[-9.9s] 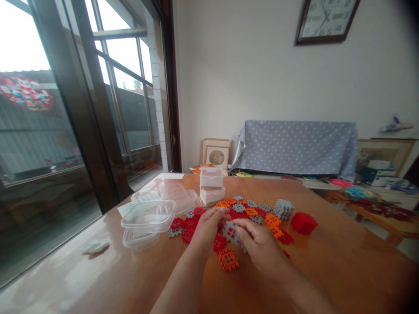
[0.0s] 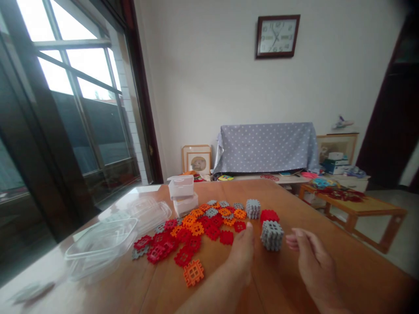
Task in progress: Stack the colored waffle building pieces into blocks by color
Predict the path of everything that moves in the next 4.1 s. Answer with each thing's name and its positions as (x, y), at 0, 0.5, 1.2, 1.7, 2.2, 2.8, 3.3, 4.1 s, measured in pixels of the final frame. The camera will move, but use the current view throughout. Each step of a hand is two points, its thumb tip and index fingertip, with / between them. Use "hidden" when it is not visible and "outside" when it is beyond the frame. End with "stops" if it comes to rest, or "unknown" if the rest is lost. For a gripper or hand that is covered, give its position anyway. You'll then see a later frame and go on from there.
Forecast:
pile of red, orange and gray waffle pieces: (195, 230) (195, 230) (195, 230) (195, 230) (192, 230) (193, 233) (193, 238) (195, 240)
left hand: (251, 224)/(259, 231) (182, 222)/(183, 221) (186, 226)/(188, 229) (198, 235)/(197, 241) (205, 249)/(204, 240) (201, 246)/(199, 234) (198, 243)/(195, 230) (200, 244)/(196, 232)
right hand: (300, 233)/(293, 232) (229, 243)/(228, 247) (208, 238)/(212, 222) (203, 253)/(201, 241) (211, 215)/(213, 210) (206, 211)/(210, 209) (208, 211)/(210, 212) (208, 214)/(215, 212)

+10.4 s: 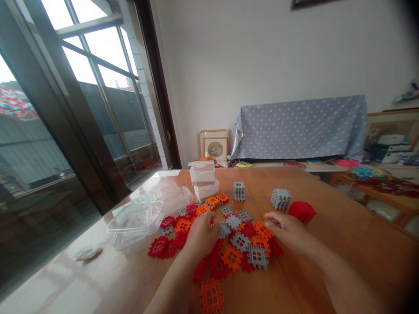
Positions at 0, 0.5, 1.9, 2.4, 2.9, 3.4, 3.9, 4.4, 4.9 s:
gray round waffle piece: (234, 222) (234, 222) (235, 224) (236, 223) (235, 219) (240, 215) (282, 189) (280, 192) (281, 193)
left hand: (217, 225)/(218, 218) (223, 238)/(223, 229) (230, 230)/(232, 224) (227, 229)/(231, 218) (233, 219)/(230, 215) (234, 216)/(231, 213) (233, 215)/(232, 220) stops
right hand: (267, 224)/(263, 220) (262, 235)/(261, 219) (252, 223)/(252, 214) (238, 230)/(239, 218) (239, 230)/(239, 216) (243, 223)/(247, 213) (280, 191)/(288, 194) (278, 192)/(285, 195) (256, 207)/(256, 207)

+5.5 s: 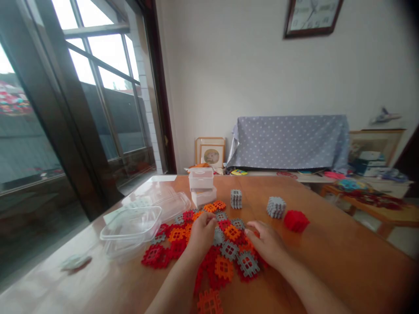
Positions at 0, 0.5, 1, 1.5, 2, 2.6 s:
gray round waffle piece: (218, 236) (218, 236) (220, 232) (223, 228) (222, 224) hidden
left hand: (216, 220)/(217, 221) (213, 238)/(214, 224) (219, 244)/(220, 239) (223, 225)/(220, 235) (220, 221)/(220, 224) (216, 218)/(216, 214)
right hand: (247, 230)/(245, 226) (234, 267)/(229, 235) (237, 258)/(231, 238) (240, 246)/(236, 248) (250, 249)/(233, 237) (252, 232)/(242, 220)

